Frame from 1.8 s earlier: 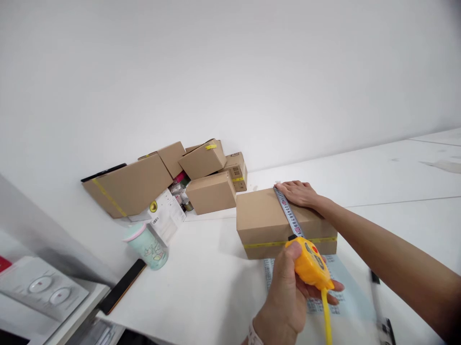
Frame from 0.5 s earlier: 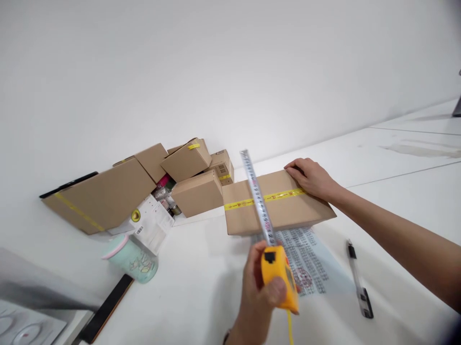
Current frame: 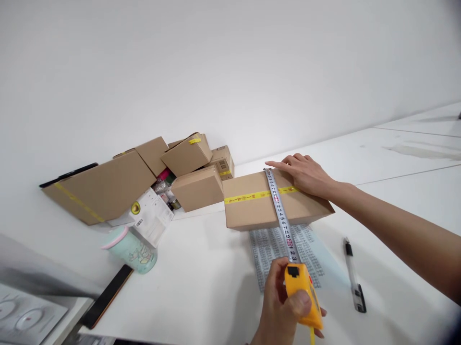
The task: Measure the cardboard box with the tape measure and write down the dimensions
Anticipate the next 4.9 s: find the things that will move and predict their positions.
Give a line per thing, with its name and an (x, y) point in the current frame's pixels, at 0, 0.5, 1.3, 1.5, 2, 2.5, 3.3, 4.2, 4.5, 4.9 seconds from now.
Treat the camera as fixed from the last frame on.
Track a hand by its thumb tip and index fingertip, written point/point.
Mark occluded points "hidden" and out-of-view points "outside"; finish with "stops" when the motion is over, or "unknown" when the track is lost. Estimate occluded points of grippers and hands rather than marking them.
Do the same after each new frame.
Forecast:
cardboard box with yellow tape stripe: (275, 199) (276, 200) (279, 211) (270, 194) (270, 198) stops
yellow tape measure: (303, 293) (313, 298) (225, 249) (228, 234) (237, 238) (278, 266) (265, 246) stops
black and clear pen: (354, 275) (354, 275) (354, 275) (354, 275) (354, 275) (354, 275) (356, 276) outside (437, 224) (435, 225)
left hand: (305, 295)/(293, 262) (321, 304)/(303, 267) (224, 244)/(222, 231) (230, 231)/(225, 221) (248, 243)/(237, 220) (286, 289)/(281, 241) (266, 253)/(263, 233) stops
right hand: (287, 170)/(267, 165) (285, 171)/(265, 171) (305, 173)/(305, 170) (307, 181)/(309, 171) (329, 192)/(326, 185) (360, 192)/(353, 200) (336, 235)/(356, 242) (387, 205)/(388, 198) (394, 200)/(385, 201) (386, 206)/(381, 199)

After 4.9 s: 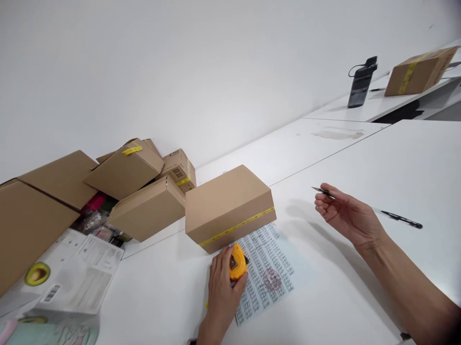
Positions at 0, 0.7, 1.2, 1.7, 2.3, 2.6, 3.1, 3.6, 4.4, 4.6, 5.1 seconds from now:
black and clear pen: (369, 208) (366, 207) (304, 211) (327, 246) (331, 258) (325, 257) stops
left hand: (239, 271)/(233, 247) (237, 267)/(228, 245) (291, 296)/(278, 258) (284, 288)/(279, 262) (273, 287)/(291, 281) stops
right hand: (328, 192)/(323, 187) (323, 200)/(319, 191) (280, 223)/(287, 237) (290, 258)/(300, 266) (291, 265)/(300, 274) (290, 266)/(306, 278) stops

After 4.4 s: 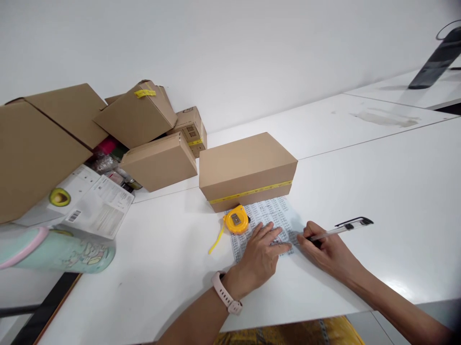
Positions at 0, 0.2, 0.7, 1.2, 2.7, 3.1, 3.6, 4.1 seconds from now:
black and clear pen: (335, 231) (336, 232) (336, 232) (336, 231) (337, 230) (352, 230) (320, 244) (320, 244)
left hand: (273, 247)/(291, 246) (273, 247)/(291, 246) (273, 248)/(290, 247) (273, 247)/(291, 246) (273, 248)/(292, 246) (274, 248)/(292, 246) (245, 222)/(241, 208) (250, 227)/(243, 208)
right hand: (296, 236)/(309, 247) (295, 236)/(310, 247) (297, 236)/(311, 246) (297, 235)/(310, 245) (299, 235)/(313, 244) (303, 228)/(312, 239) (333, 223)/(318, 201) (332, 214)/(323, 208)

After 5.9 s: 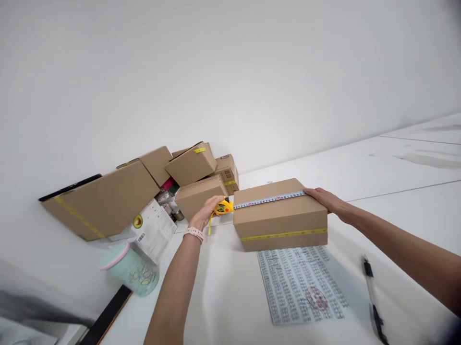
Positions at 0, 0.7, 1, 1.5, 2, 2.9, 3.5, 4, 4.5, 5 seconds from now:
cardboard box with yellow tape stripe: (280, 215) (280, 215) (280, 215) (280, 215) (280, 215) (280, 215) (290, 213) (282, 211) stops
yellow tape measure: hidden (237, 243) (305, 319) (294, 257) (304, 265) (237, 263) (230, 236) (323, 311) (339, 335) (343, 340)
right hand: (303, 188)/(307, 198) (306, 172)/(306, 181) (278, 175)/(278, 184) (274, 177)/(269, 180) unknown

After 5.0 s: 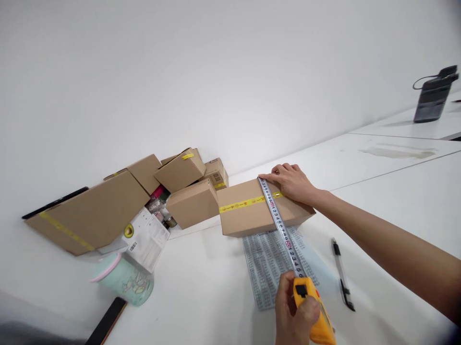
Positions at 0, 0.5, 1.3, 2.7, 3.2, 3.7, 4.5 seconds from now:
cardboard box with yellow tape stripe: (264, 206) (264, 207) (264, 206) (265, 205) (277, 239) (275, 237) (277, 234)
yellow tape measure: (313, 309) (312, 309) (312, 310) (306, 326) hidden hidden (247, 234)
left hand: (312, 296)/(298, 277) (313, 297)/(298, 277) (314, 298)/(300, 280) (310, 322)/(292, 285) unknown
right hand: (276, 179)/(260, 177) (276, 179)/(260, 177) (277, 180)/(260, 177) (277, 178)/(266, 171) (330, 252)/(315, 234) (379, 341)/outside (332, 294)/(324, 281)

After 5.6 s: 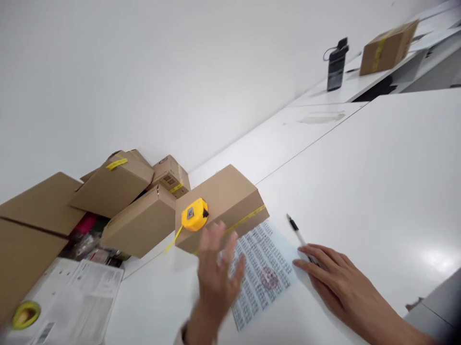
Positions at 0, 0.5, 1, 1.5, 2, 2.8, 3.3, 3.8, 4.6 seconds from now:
black and clear pen: (301, 239) (308, 243) (363, 229) (322, 239) (314, 232) (317, 240) stops
left hand: (238, 253)/(236, 234) (296, 304)/(270, 257) (304, 300)/(272, 252) (314, 315)/(298, 274) (318, 319)/(299, 275) stops
right hand: (312, 274)/(294, 263) (300, 238)/(290, 225) (328, 217)/(323, 203) (286, 243)/(289, 248) (285, 250)/(295, 259) (286, 256)/(305, 263) stops

